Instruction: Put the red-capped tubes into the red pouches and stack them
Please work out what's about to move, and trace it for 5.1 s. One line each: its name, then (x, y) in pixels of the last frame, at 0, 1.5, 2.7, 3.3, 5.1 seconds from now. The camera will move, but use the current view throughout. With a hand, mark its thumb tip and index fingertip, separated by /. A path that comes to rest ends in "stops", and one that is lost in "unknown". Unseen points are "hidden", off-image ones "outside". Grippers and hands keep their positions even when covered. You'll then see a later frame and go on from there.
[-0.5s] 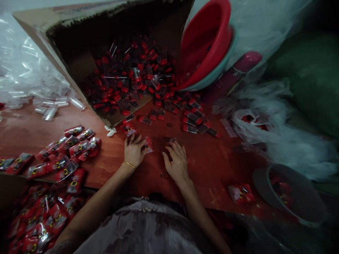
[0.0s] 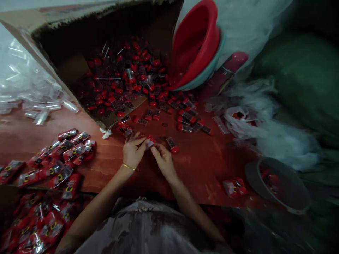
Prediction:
red-capped clear tube: (172, 145) (172, 161) (162, 156) hidden hidden
left hand: (147, 141)/(148, 137) (153, 143)/(150, 145) (159, 149)/(159, 152) (162, 154)/(160, 156) (145, 148)/(143, 139)
right hand: (153, 148)/(150, 144) (174, 165)/(172, 161) (160, 161)/(160, 156) (167, 153)/(170, 141) (181, 143)/(182, 135)

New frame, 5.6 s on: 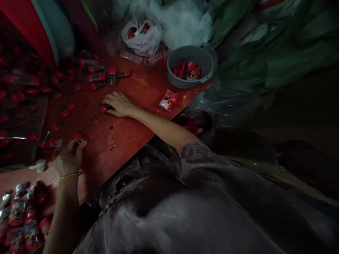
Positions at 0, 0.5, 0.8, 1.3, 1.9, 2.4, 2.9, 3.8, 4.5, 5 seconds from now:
red printed pouch: (80, 140) (80, 140) (80, 140) (73, 135) (80, 140) (77, 143) (77, 144) (76, 144) (40, 183) (30, 206)
red-capped clear tube: (107, 108) (106, 109) (105, 109) (91, 110) (91, 110) (101, 111) (80, 150) (66, 148) hidden hidden
red printed pouch: hidden hidden hidden hidden (61, 147) (61, 147) (61, 147) (61, 147) (61, 147) (73, 147)
right hand: (108, 112)/(103, 104) (108, 112)/(103, 105) (107, 113)/(103, 105) (69, 140)/(72, 144) (77, 138)/(85, 146) (109, 113)/(105, 109) (90, 148)/(94, 148) (77, 148)/(82, 149) (84, 109)/(89, 104) (102, 126)/(95, 118)

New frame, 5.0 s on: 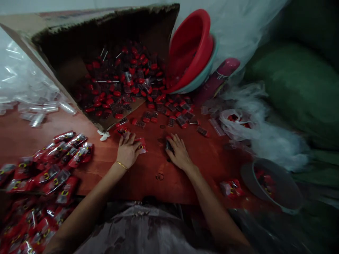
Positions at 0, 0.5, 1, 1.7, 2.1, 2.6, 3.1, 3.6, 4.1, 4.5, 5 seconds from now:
red printed pouch: (140, 145) (140, 149) (138, 151) (139, 150) (147, 146) (146, 150) (143, 147) (146, 151) (146, 146) (142, 144) (146, 146)
red-capped clear tube: (169, 144) (166, 146) (166, 146) (166, 146) (166, 146) (166, 146) (169, 147) (158, 168) (156, 157) (149, 159) (156, 157)
left hand: (143, 150)/(143, 143) (141, 151)/(140, 144) (106, 138)/(101, 135) (140, 150)/(141, 147) (143, 148)/(143, 142) (147, 151)/(147, 150) (143, 144)/(142, 147) (148, 151)/(148, 150) (153, 152)/(151, 152) (154, 151)/(156, 153) (151, 155)/(154, 159)
right hand: (167, 149)/(166, 138) (151, 159)/(150, 152) (151, 159)/(150, 155) (156, 157)/(153, 156) (148, 153)/(145, 150) (150, 154)/(149, 162) (171, 152)/(171, 146) (164, 166)/(158, 164) (160, 159)/(157, 156) (154, 158)/(150, 159) (158, 159)/(156, 158)

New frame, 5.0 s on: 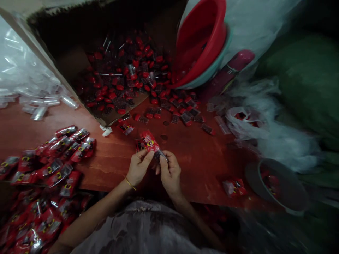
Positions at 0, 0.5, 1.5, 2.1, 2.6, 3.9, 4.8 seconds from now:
red printed pouch: (150, 143) (136, 136) (157, 153) (148, 146) (153, 146) (149, 148) (113, 162)
red-capped clear tube: (159, 155) (165, 158) (181, 149) (181, 153) (167, 162) (158, 153) (119, 165)
left hand: (154, 152)/(157, 156) (141, 137)/(141, 140) (156, 154)/(153, 152) (147, 144)/(147, 147) (152, 147)/(147, 149) (152, 151)/(155, 151) (120, 165)/(122, 165)
right hand: (161, 156)/(159, 155) (169, 158)/(167, 157) (163, 154)/(159, 157) (187, 153)/(180, 148) (166, 164)/(165, 164) (156, 157)/(156, 152) (130, 166)/(126, 162)

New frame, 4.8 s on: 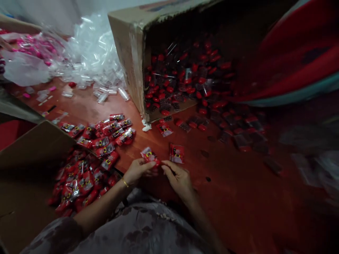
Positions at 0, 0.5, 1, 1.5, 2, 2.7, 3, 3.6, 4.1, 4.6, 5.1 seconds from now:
red printed pouch: (150, 157) (129, 149) (122, 151) (116, 153) stops
red printed pouch: (177, 153) (177, 153) (177, 153) (179, 152) (167, 152) (170, 149) (185, 155) (187, 153) (189, 155) (187, 153) (192, 162)
red-capped clear tube: hidden hidden hidden (207, 149) (213, 158) (213, 158) (213, 158) (213, 158) (213, 158) (212, 163) (200, 182)
left hand: (157, 162)/(156, 163) (136, 147)/(131, 132) (133, 143)/(134, 136) (180, 156)/(182, 148) (164, 146)/(162, 139) (171, 149)/(171, 144) (184, 155)/(181, 149) (191, 159)/(189, 157) (192, 158)/(188, 155) (190, 150)/(183, 152) (197, 158)/(191, 159)
right hand: (164, 167)/(161, 162) (200, 149)/(198, 144) (180, 129)/(182, 119) (198, 156)/(202, 144) (181, 164)/(182, 157) (186, 164)/(184, 156) (189, 158)/(181, 158) (195, 162)/(190, 159) (196, 160)/(189, 165) (219, 170)/(213, 163) (212, 184)/(201, 179)

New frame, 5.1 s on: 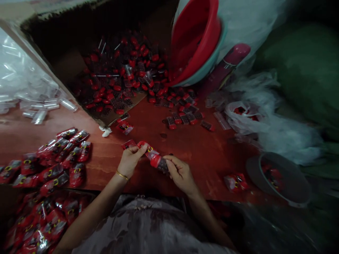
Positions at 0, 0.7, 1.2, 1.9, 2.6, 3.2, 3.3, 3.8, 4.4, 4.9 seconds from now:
red printed pouch: (148, 150) (144, 146) (147, 142) (127, 145) hidden hidden hidden hidden hidden hidden
red-capped clear tube: (160, 164) (155, 157) (154, 154) (137, 149) hidden hidden hidden hidden hidden hidden
red printed pouch: (129, 145) (129, 145) (129, 145) (130, 147) (131, 148) (140, 145) (141, 145) (147, 148) (143, 145) (147, 145)
red-capped clear tube: hidden hidden hidden hidden (164, 144) (162, 143) (162, 143) (162, 143) (166, 152) (169, 159)
left hand: (148, 145)/(148, 148) (152, 151)/(150, 151) (154, 148)/(156, 153) (130, 146)/(132, 149) (135, 149)/(136, 144) (144, 144)/(145, 141) (143, 143)/(144, 140) (148, 146)/(148, 143) (142, 142)/(137, 147) (145, 142)/(143, 146)
right hand: (167, 160)/(160, 161) (161, 153)/(156, 153) (160, 150)/(158, 150) (143, 147)/(144, 144) (163, 151)/(164, 141) (158, 151)/(156, 146) (157, 152)/(156, 146) (153, 147)/(150, 152) (163, 146)/(153, 141) (169, 162)/(167, 151)

